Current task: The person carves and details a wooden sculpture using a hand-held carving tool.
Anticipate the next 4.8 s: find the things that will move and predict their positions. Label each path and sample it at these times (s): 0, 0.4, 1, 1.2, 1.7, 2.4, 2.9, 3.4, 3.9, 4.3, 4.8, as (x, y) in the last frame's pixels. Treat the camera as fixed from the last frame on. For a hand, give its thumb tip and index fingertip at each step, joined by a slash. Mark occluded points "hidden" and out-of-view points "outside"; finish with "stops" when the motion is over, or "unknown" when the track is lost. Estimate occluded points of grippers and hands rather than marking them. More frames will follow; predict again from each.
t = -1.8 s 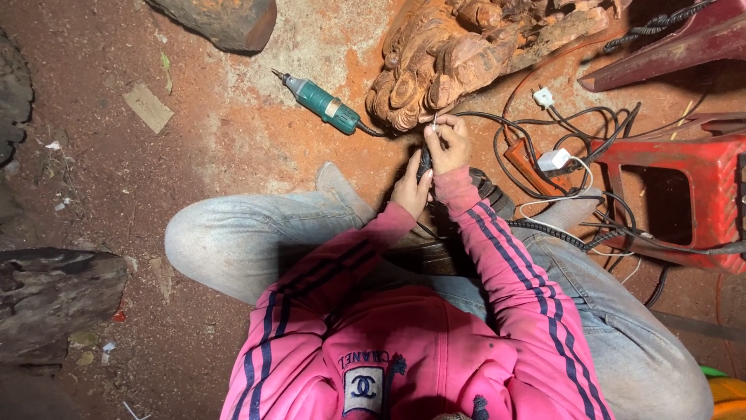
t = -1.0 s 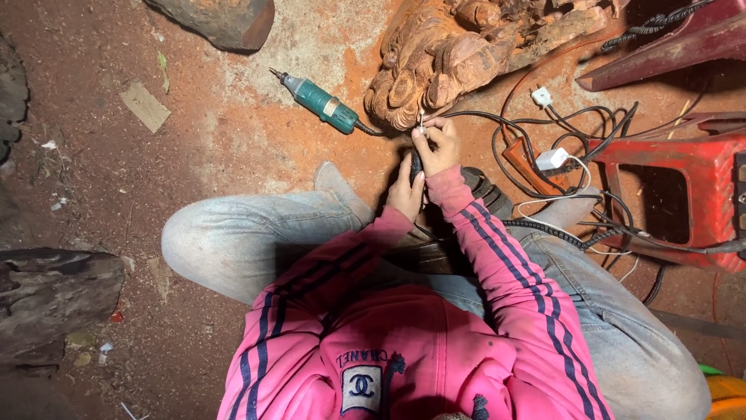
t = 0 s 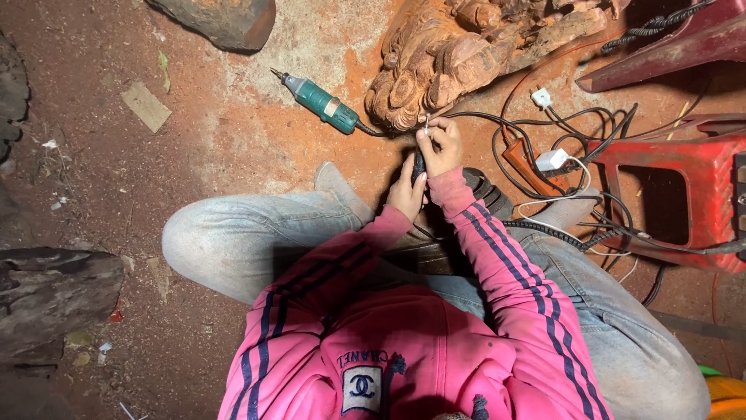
black pen-style carving tool: (418, 160) (417, 160) (418, 158) (416, 158) (418, 156) (422, 155) (420, 156) (398, 155) (393, 170) (397, 165) (399, 162)
left hand: (423, 176)/(415, 154) (421, 176)/(414, 154) (422, 173)/(415, 152) (419, 173)/(412, 153) (422, 172)/(413, 151) (427, 171)/(418, 149) (424, 170)/(415, 150) (398, 169)/(399, 143) (398, 186)/(392, 162) (398, 180)/(396, 152) (398, 177)/(398, 149)
right hand: (419, 132)/(423, 145) (416, 131)/(421, 145) (418, 130)/(423, 144) (413, 130)/(421, 147) (418, 127)/(424, 143) (418, 127)/(417, 132) (418, 125)/(419, 132) (409, 134)/(406, 149) (396, 147)/(397, 165) (396, 140)/(398, 162) (409, 142)/(403, 155)

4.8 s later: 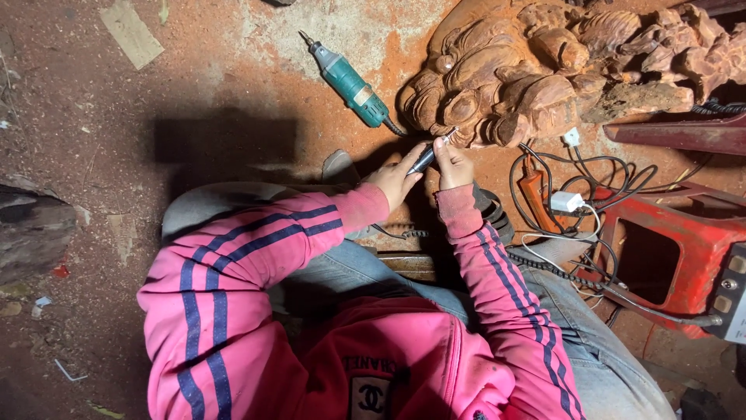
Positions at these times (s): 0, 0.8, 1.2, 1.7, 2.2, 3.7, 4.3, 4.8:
right hand: (440, 141)/(429, 153) (423, 142)/(418, 159) (425, 140)/(420, 160) (427, 138)/(421, 157) (429, 140)/(422, 156) (425, 140)/(420, 160) stops

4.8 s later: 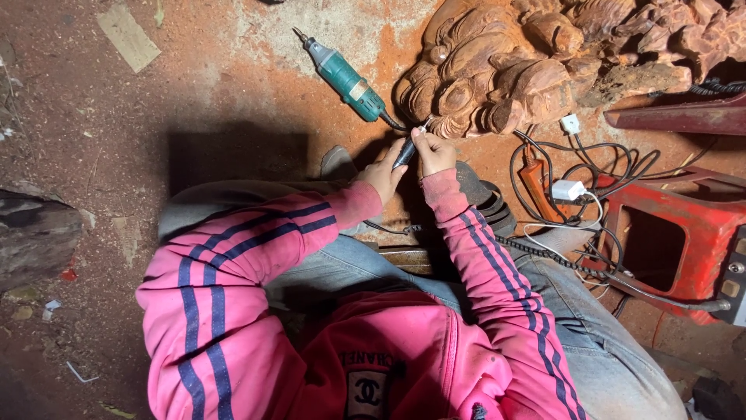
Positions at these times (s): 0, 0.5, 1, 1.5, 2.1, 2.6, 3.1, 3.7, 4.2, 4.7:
black pen-style carving tool: (406, 153) (405, 153) (404, 153) (401, 155) (419, 157) (571, 117) (622, 115) (644, 66) (649, 80) (650, 88)
carved wooden sculpture: (547, 61) (547, 61) (547, 61) (547, 61) (547, 61) (580, 18) (569, 19) (574, 15) (524, 36) (539, 45)
green rotary grinder: (346, 82) (346, 82) (346, 82) (346, 82) (346, 82) (346, 82) (346, 82) (346, 82) (331, 43) (305, 89)
left hand: (406, 165)/(405, 139) (406, 166)/(406, 140) (406, 168)/(405, 141) (404, 169)/(402, 143) (403, 144)/(406, 141) (465, 100)/(458, 27) (441, 109)/(458, 45) (435, 103)/(459, 44) (375, 92)/(396, 23) (298, 121)/(324, 96)
right hand: (416, 131)/(413, 151) (413, 131)/(411, 152) (414, 131)/(415, 156) (409, 132)/(410, 153) (436, 127)/(429, 137) (564, 94)/(566, 105) (626, 89)/(625, 104) (626, 40)/(649, 49) (623, 56)/(662, 57) (624, 64)/(654, 71)

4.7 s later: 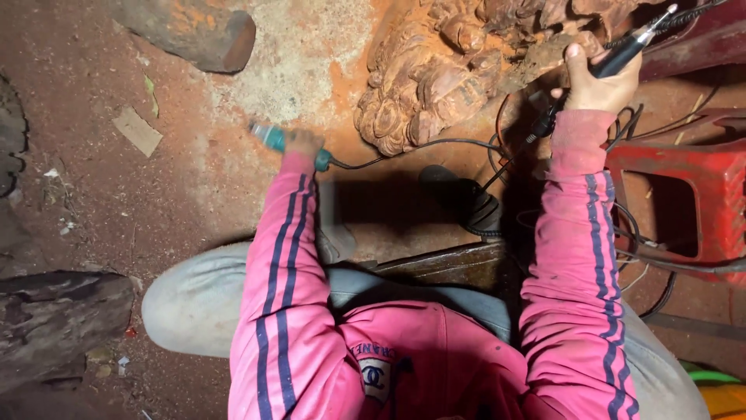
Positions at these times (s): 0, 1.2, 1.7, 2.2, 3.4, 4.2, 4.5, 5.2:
black pen-style carving tool: (613, 61) (611, 68) (604, 81) (568, 71) (491, 184) (525, 176) (513, 164) (606, 102)
carved wooden sculpture: (472, 58) (474, 65) (466, 85) (451, 105) (440, 76) (432, 70) (390, 90) (405, 87)
green rotary grinder: (291, 145) (261, 192) stops
left hand: (296, 171)/(315, 143) (375, 98)/(386, 107) (418, 157)/(396, 133) (414, 181)/(399, 180) outside outside outside (312, 88)/(332, 82)
right hand: (578, 45)/(612, 43) (573, 53)/(612, 52) (571, 59)/(600, 69) (523, 50)/(547, 64) (451, 182)/(480, 159) (489, 173)/(515, 174) (473, 168)/(507, 159) (579, 88)/(606, 73)

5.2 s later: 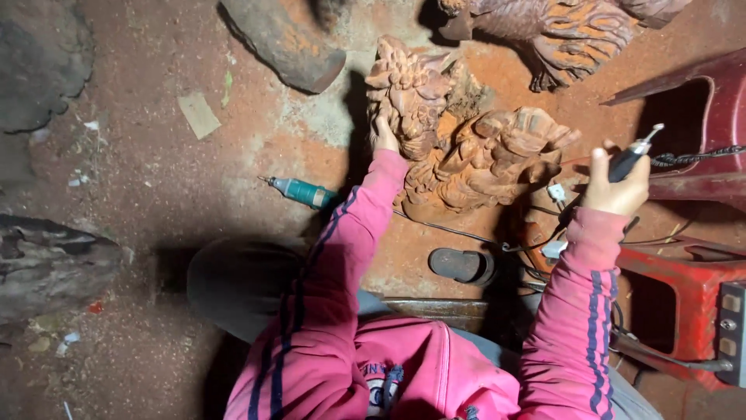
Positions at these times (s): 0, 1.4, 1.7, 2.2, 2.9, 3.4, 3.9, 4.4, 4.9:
black pen-style carving tool: (619, 167) (378, 130) (380, 137) (381, 136) (376, 137) (378, 135) (374, 134) stops
left hand: (379, 115)/(390, 119) (380, 142)/(378, 110) (389, 149)/(373, 120) (391, 149)/(375, 118) (382, 151)/(368, 121) (387, 143)/(370, 114) stops
right hand: (600, 154)/(621, 146) (394, 104)/(383, 116) (380, 101)/(376, 126) (385, 104)/(384, 127) (380, 106)/(380, 128) (376, 101)/(376, 126) (374, 101)/(375, 125) (372, 100)/(377, 126) (378, 96)/(376, 120)

